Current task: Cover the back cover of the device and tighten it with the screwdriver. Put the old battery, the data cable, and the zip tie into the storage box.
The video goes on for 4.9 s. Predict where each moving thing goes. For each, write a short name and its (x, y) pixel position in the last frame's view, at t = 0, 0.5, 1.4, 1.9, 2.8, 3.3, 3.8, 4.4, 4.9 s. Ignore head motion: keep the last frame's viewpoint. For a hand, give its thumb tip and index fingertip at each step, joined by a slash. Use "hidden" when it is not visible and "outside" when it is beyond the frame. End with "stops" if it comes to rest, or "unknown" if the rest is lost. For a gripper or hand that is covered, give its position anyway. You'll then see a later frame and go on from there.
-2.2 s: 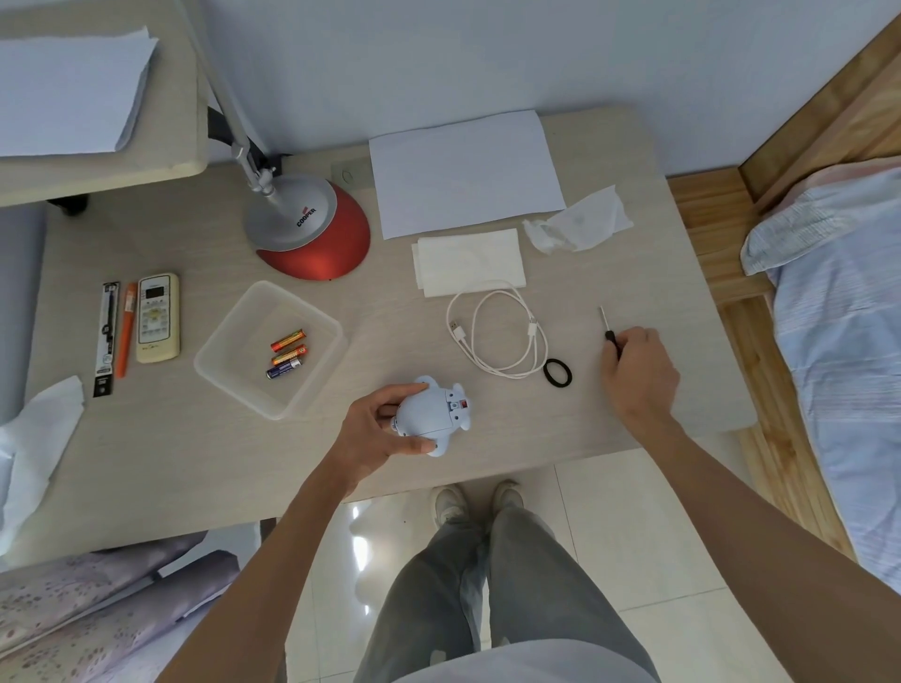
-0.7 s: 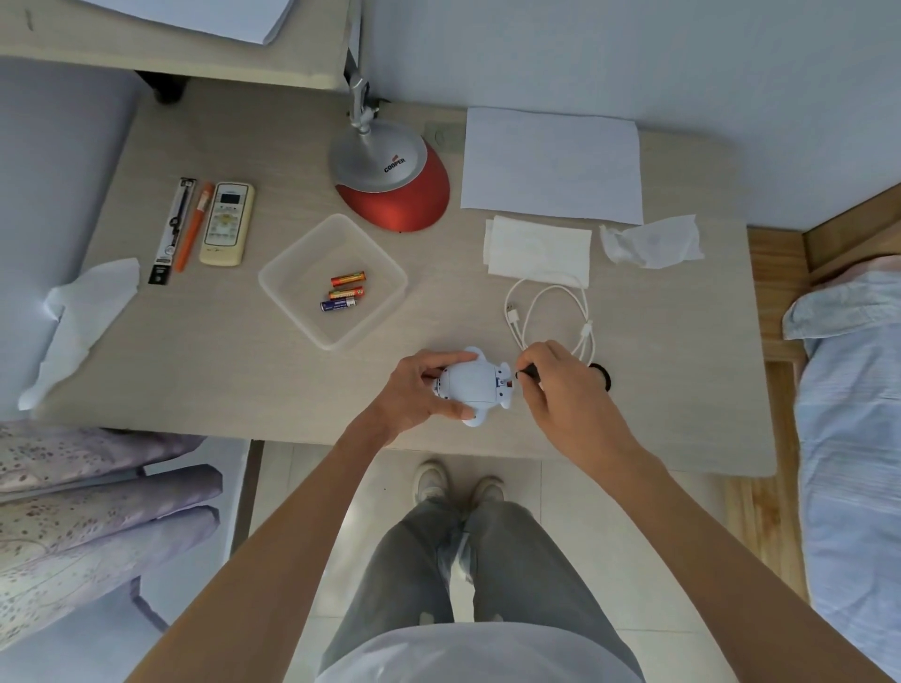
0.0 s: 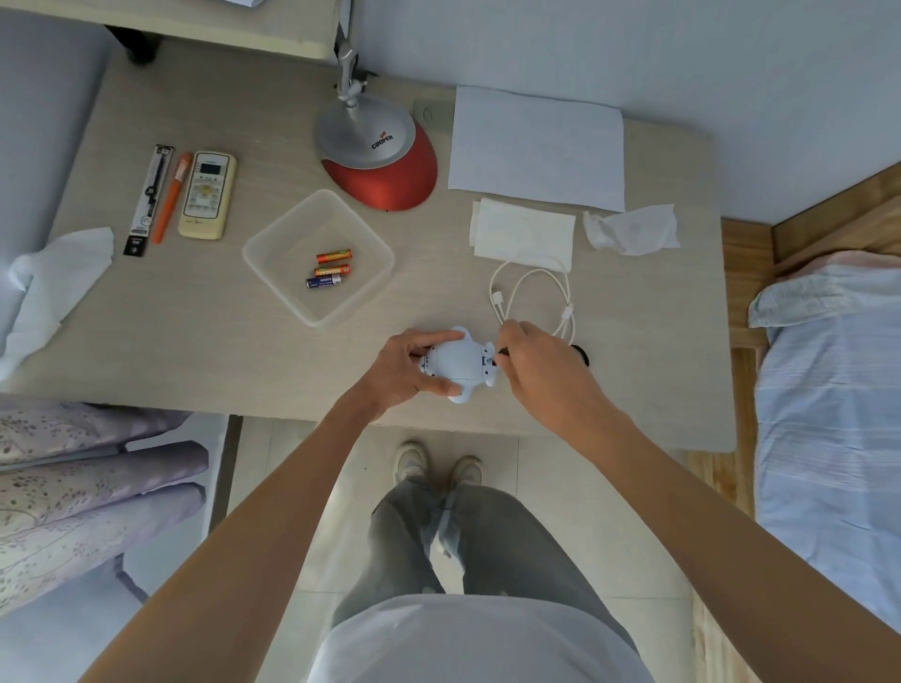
small black-handled screwdriver: (504, 352) (497, 357) hidden hidden (617, 342) (624, 355) stops
left hand: (460, 394)/(461, 339) (459, 393)/(461, 340) (457, 395)/(460, 341) (458, 396)/(461, 341) (456, 396)/(460, 340) (453, 397)/(456, 340) (449, 363)/(441, 320) (530, 310)/(524, 250) (488, 318)/(520, 271)
right hand: (504, 350)/(514, 349) (507, 363)/(506, 349) (513, 352)/(519, 351) (507, 352)/(522, 363) (607, 339)/(609, 339) (615, 357)/(621, 360) (650, 359)/(656, 356) (590, 383)/(618, 348) (570, 371)/(585, 355)

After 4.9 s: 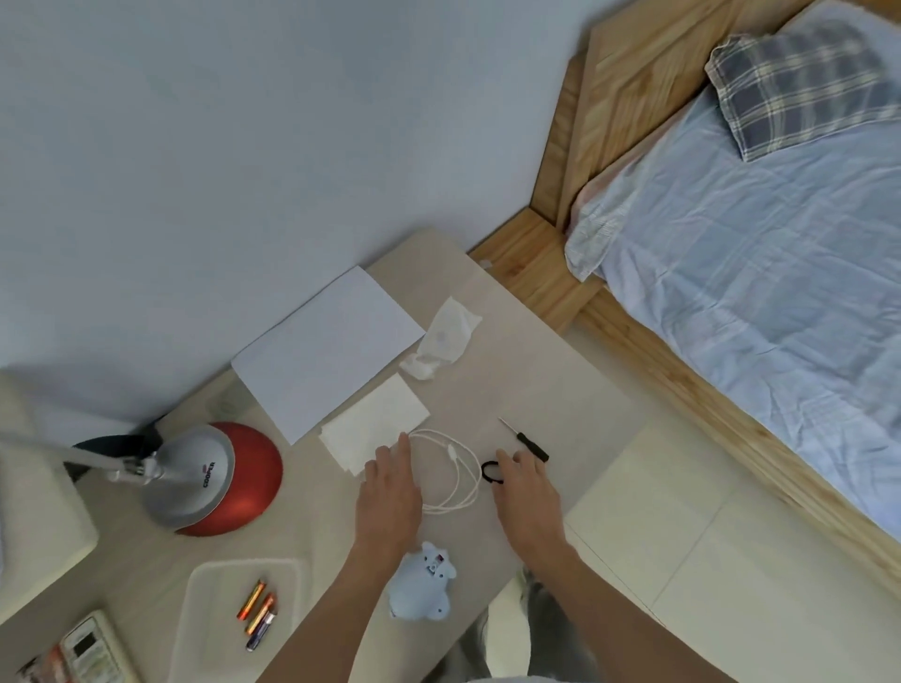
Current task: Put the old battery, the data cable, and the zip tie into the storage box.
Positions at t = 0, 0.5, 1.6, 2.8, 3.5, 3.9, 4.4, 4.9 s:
coiled white data cable: (443, 472) (443, 472) (430, 463) (232, 624) (259, 616) (250, 639) stops
black loop tie: (491, 472) (491, 470) (513, 452) (258, 618) (256, 649) stops
left hand: (410, 499)/(399, 442) (406, 494)/(402, 440) (393, 476)/(380, 425) (202, 648)/(184, 596) (244, 641)/(199, 597) (229, 645)/(191, 607) (236, 628)/(200, 592) (228, 661)/(202, 631)
right hand: (500, 480)/(499, 455) (502, 477)/(505, 478) (520, 456)/(523, 460) (279, 609)/(282, 610) (286, 602)/(292, 586) (288, 605)/(281, 567) (462, 489)/(456, 451) (542, 446)/(528, 431)

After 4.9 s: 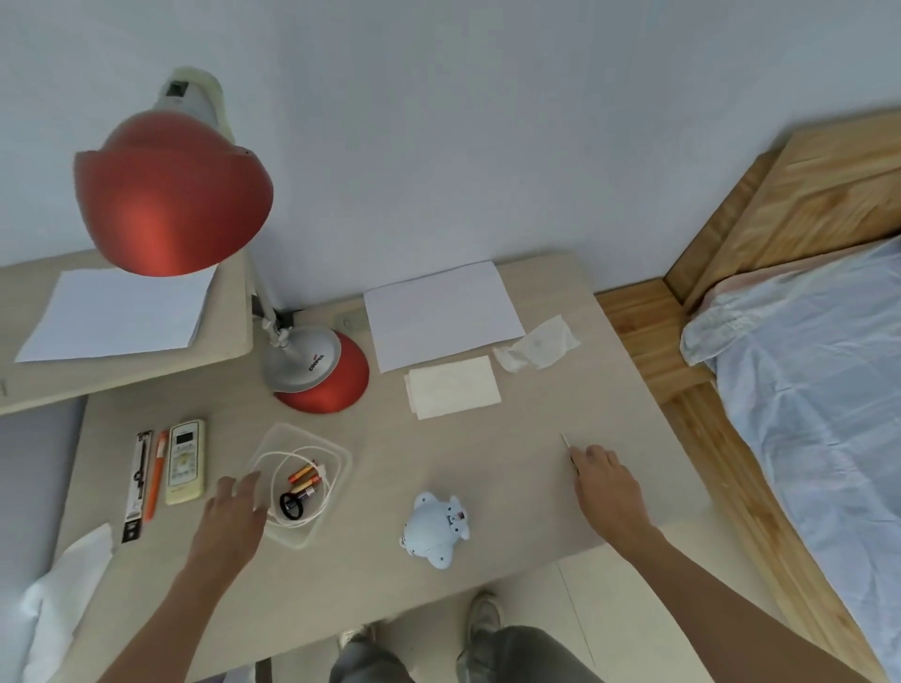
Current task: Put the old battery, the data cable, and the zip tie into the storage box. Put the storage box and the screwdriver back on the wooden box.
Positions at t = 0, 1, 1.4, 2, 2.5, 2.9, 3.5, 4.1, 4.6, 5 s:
small black-handled screwdriver: (570, 451) (552, 477) (544, 467) (564, 427) (764, 504) outside hidden hidden hidden hidden
coiled white data cable: (294, 486) (313, 495) (314, 476) (390, 420) (626, 449) outside hidden hidden hidden hidden
black loop tie: (291, 506) (320, 513) (293, 493) (347, 420) (576, 478) outside hidden hidden hidden hidden
clear plastic storage box: (297, 484) (313, 493) (313, 473) (387, 406) (608, 433) outside hidden hidden hidden hidden
left hand: (259, 514)/(252, 481) (298, 525)/(280, 492) (299, 508)/(303, 485) (337, 444)/(358, 406) (566, 435)/(563, 404) (898, 632)/(888, 575) unknown
right hand: (590, 479)/(581, 461) (559, 487)/(556, 474) (548, 472)/(546, 454) (561, 433)/(562, 412) (732, 497)/(745, 468) outside unknown

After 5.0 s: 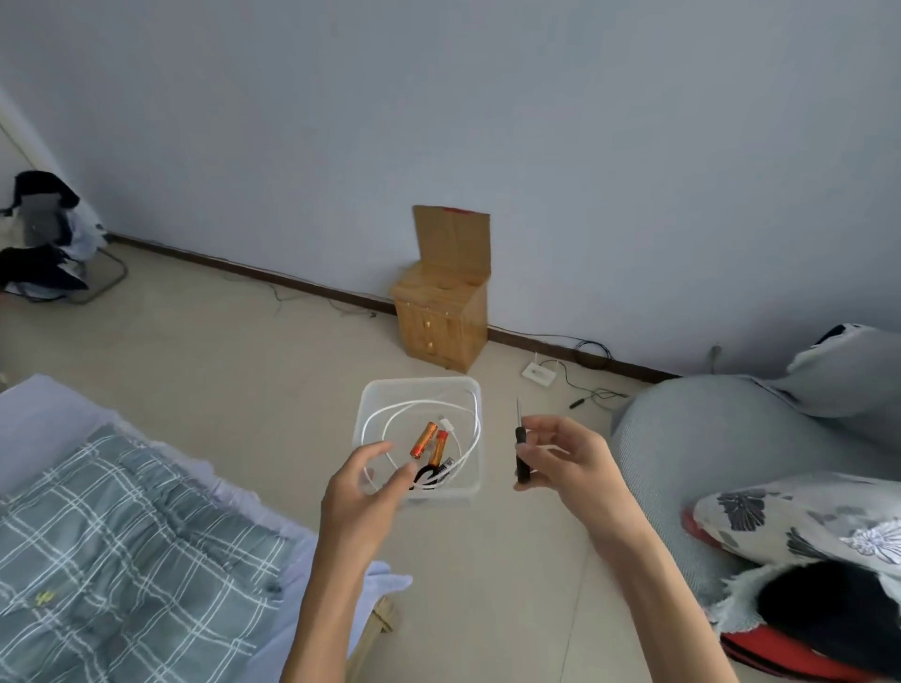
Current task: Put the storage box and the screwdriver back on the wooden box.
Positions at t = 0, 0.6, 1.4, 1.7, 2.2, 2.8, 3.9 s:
small black-handled screwdriver: (521, 441) (495, 288) (446, 184) (428, 177) (415, 182) (439, 211) (452, 290)
coiled white data cable: (420, 442) (442, 291) (411, 186) (389, 174) (382, 175) (412, 197) (428, 275)
black loop tie: (428, 476) (443, 309) (409, 198) (390, 183) (378, 183) (409, 204) (424, 280)
clear plastic storage box: (418, 438) (441, 289) (410, 187) (389, 173) (382, 175) (412, 197) (428, 275)
left hand: (413, 464)/(395, 441) (434, 296)/(421, 285) (405, 194)/(391, 177) (385, 177)/(372, 166) (376, 181)/(372, 165) (407, 201)/(404, 191) (424, 280)/(421, 270)
right hand: (525, 450)/(521, 430) (496, 292)/(495, 282) (448, 186)/(444, 181) (430, 179)/(427, 175) (415, 183)/(416, 180) (439, 212)/(441, 209) (452, 292)/(453, 291)

